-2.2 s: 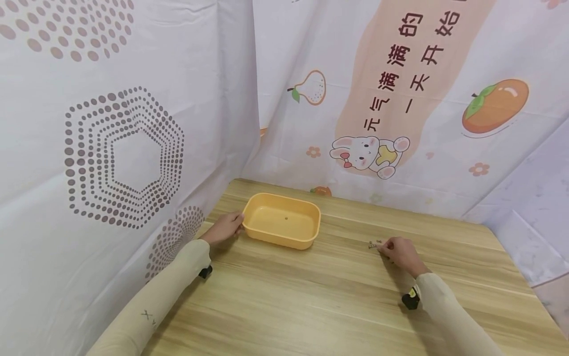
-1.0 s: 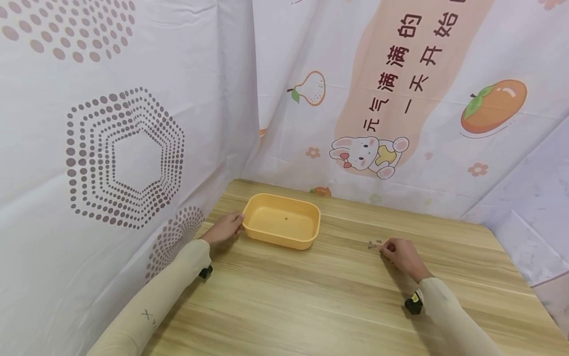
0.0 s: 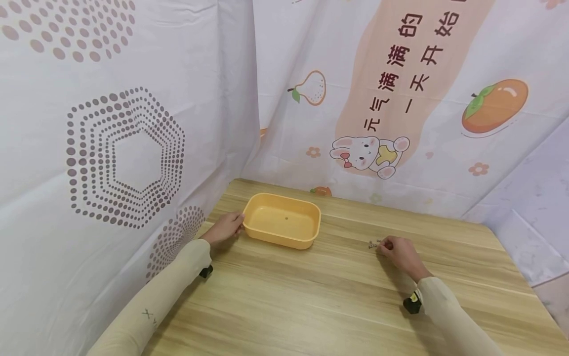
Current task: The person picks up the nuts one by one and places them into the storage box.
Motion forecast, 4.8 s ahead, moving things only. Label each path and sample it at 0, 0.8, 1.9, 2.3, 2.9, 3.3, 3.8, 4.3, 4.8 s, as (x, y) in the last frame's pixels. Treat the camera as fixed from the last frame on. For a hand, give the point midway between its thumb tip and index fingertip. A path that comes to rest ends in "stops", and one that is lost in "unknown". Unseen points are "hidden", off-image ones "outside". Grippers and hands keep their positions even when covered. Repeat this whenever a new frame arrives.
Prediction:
small metal nut: (378, 248) (376, 244) (371, 242) (369, 241) (365, 239) (362, 238) (359, 237) (354, 235) (351, 234)
right hand: (380, 250) (379, 248) (372, 245) (369, 244) (365, 241) (363, 240) (360, 239) (355, 238) (351, 237)

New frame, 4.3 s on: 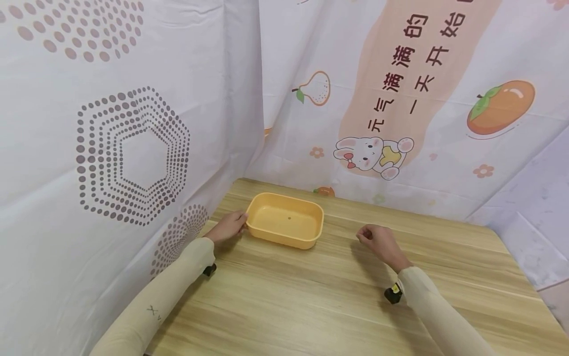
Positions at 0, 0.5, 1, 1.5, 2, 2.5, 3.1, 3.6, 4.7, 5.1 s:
small metal nut: (357, 235) (354, 234) (350, 234) (345, 232) (339, 231) (334, 230) (328, 229) (324, 230) (255, 226) (255, 226)
right hand: (358, 238) (354, 237) (351, 237) (345, 235) (339, 234) (333, 233) (327, 232) (322, 233) (319, 232) (327, 235)

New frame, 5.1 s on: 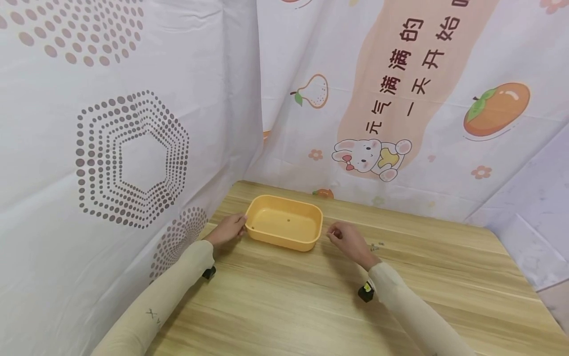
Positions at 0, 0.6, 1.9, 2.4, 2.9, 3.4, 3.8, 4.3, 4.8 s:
right hand: (326, 237) (345, 241) (382, 254) (386, 258) (383, 254) (377, 251) (379, 254) stops

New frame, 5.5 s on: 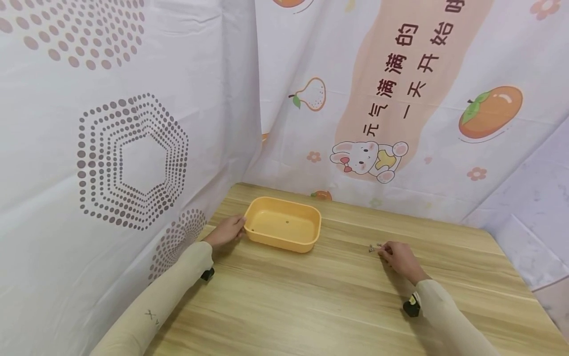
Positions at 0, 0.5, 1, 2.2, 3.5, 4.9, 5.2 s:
small metal nut: (380, 253) (378, 251) (376, 248) (370, 246) (362, 242) (354, 239) (350, 237)
right hand: (380, 255) (379, 255) (378, 253) (373, 249) (363, 244) (354, 241) (350, 240)

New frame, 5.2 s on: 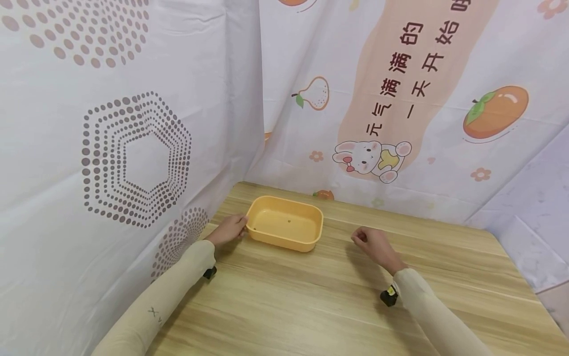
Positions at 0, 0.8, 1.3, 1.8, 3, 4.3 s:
small metal nut: (352, 237) (340, 235) (336, 234) (331, 234) (320, 233) hidden
right hand: (352, 240) (339, 238) (335, 237) (329, 237) (318, 236) (325, 238)

